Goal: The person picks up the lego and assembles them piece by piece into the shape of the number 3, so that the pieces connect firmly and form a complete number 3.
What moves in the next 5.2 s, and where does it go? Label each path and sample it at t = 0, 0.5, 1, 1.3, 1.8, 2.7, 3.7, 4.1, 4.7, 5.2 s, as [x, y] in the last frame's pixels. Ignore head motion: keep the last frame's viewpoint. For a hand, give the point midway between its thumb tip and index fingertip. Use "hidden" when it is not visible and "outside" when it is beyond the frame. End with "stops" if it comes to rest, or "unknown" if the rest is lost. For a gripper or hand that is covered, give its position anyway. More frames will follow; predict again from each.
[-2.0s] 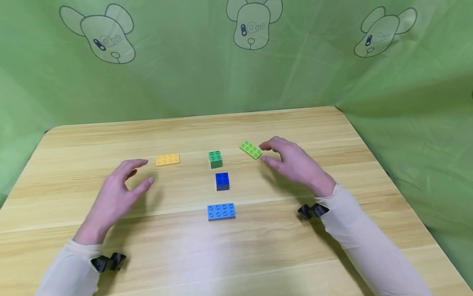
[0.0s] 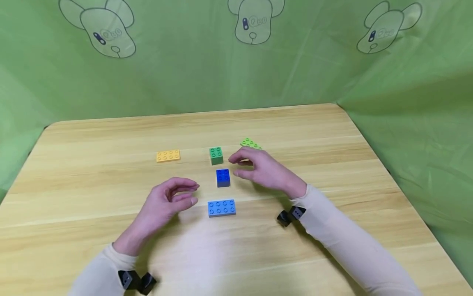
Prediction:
dark blue square brick: [223, 178] [223, 178] [223, 178] [223, 178] [223, 177] [226, 178] [228, 188] [228, 195] [228, 200] [227, 200]
left hand: [209, 191] [219, 196] [225, 203] [226, 206] stops
right hand: [243, 167] [239, 169] [236, 171] [234, 173] [233, 174] [237, 175] [237, 187] [237, 196] [237, 200] [237, 201]

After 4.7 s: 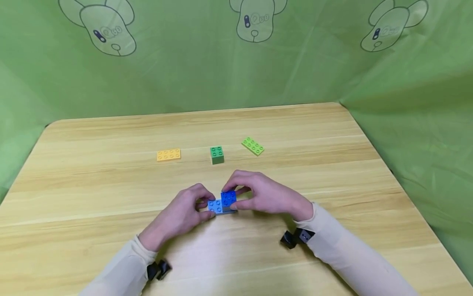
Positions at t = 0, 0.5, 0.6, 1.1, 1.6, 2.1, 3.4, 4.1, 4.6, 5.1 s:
left hand: [227, 208] [227, 208] [227, 208] [227, 208] [227, 207] [228, 208] [206, 178] [185, 156] [178, 150] [178, 152]

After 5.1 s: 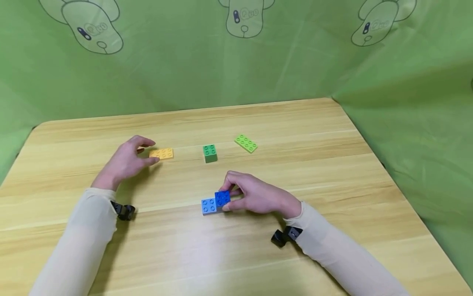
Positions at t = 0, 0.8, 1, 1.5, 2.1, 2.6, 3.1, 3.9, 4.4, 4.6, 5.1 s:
yellow rectangular lego plate: [162, 154] [161, 154] [161, 154] [162, 153] [161, 152] [161, 154] [161, 155] [168, 159] [173, 162] [174, 164] [180, 167]
left hand: [170, 151] [171, 155] [171, 156] [171, 155] [169, 155] [170, 157] [170, 158] [176, 162] [181, 164] [183, 166] [188, 169]

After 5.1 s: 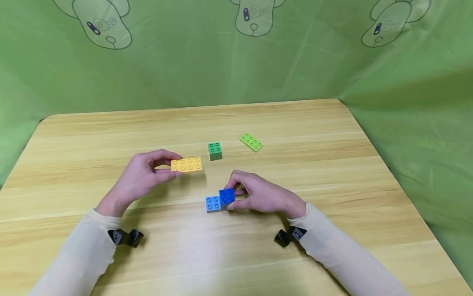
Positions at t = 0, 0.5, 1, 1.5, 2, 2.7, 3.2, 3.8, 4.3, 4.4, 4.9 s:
yellow rectangular lego plate: [186, 165] [195, 173] [203, 180] [208, 186] [215, 190] [219, 194] stops
left hand: [194, 167] [202, 176] [209, 183] [215, 187] [221, 192] [226, 196] [227, 198] stops

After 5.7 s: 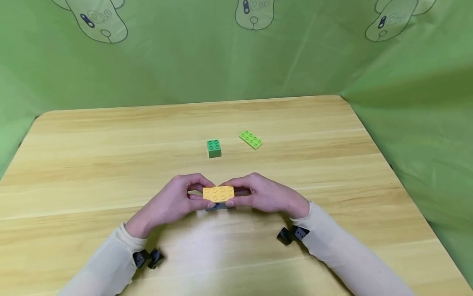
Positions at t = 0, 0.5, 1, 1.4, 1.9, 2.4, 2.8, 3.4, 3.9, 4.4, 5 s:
left hand: [227, 197] [219, 175] [216, 156] [218, 146] [220, 143] [225, 142] [225, 145] [224, 147] [223, 147] [220, 146] [219, 149]

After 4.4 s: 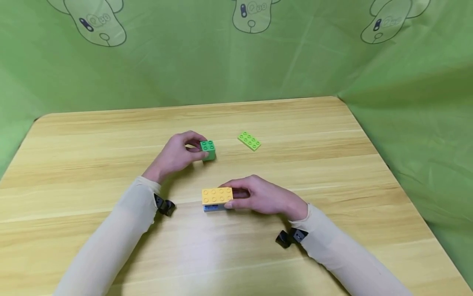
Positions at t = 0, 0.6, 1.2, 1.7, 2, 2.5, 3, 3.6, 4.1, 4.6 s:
green square brick: [208, 150] [207, 152] [202, 155] [205, 156] [206, 157] [212, 161] [219, 170] [224, 177] [226, 186] [225, 188]
left hand: [219, 148] [218, 151] [214, 154] [217, 154] [218, 156] [223, 161] [230, 169] [236, 178] [238, 187] [237, 190]

